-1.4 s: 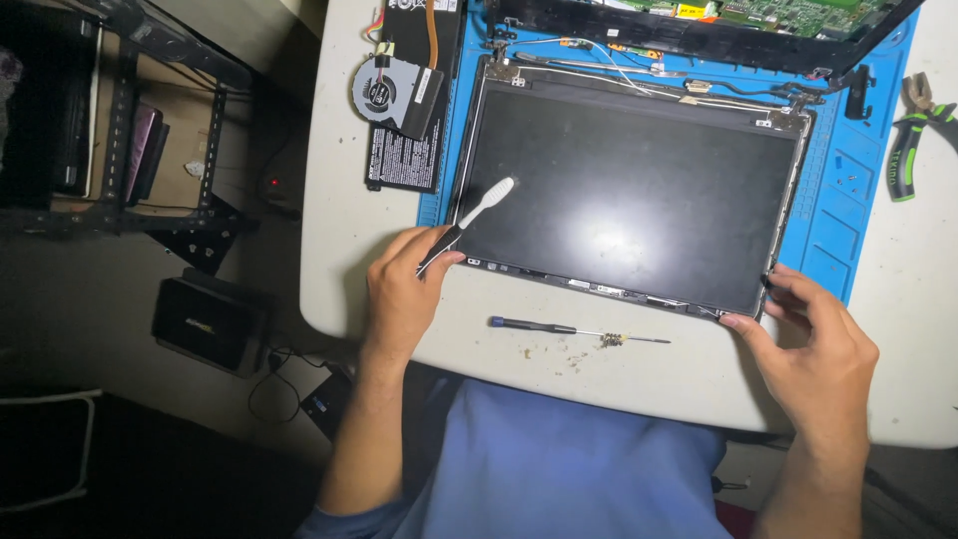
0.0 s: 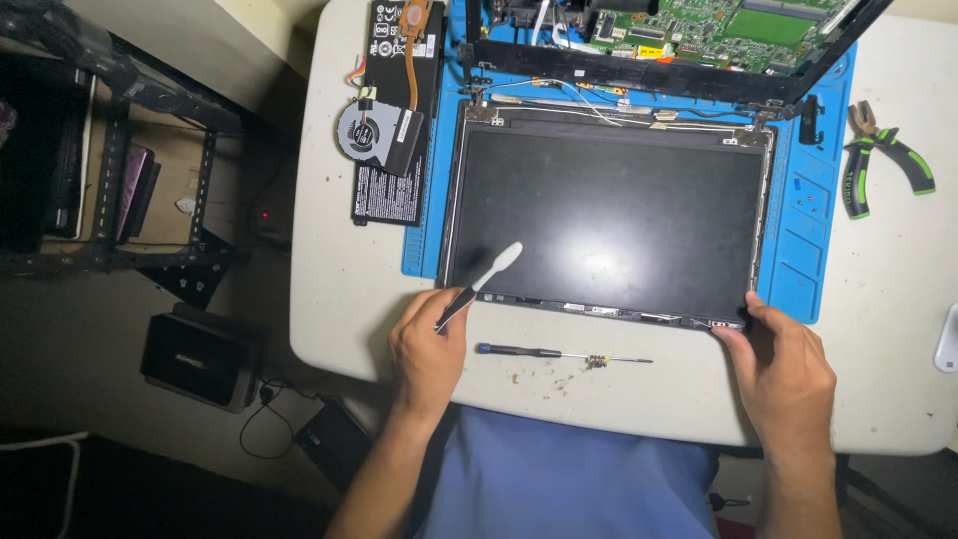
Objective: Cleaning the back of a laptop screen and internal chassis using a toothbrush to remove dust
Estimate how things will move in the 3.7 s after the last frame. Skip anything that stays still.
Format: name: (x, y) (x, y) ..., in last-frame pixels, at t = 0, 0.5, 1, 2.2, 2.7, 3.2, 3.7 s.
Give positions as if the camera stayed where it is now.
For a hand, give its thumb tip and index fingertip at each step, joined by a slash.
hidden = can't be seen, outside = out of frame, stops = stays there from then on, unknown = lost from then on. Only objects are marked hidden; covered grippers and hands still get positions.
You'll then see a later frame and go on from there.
white and black toothbrush: (477, 286) (417, 274) (407, 251) (413, 248) (445, 265) (430, 251) (415, 232)
left hand: (456, 295)/(458, 286) (440, 290)/(450, 271) (445, 287)/(451, 270) (451, 286)/(450, 270) (464, 290)/(469, 273) (466, 283)/(442, 261) (462, 276)/(439, 263)

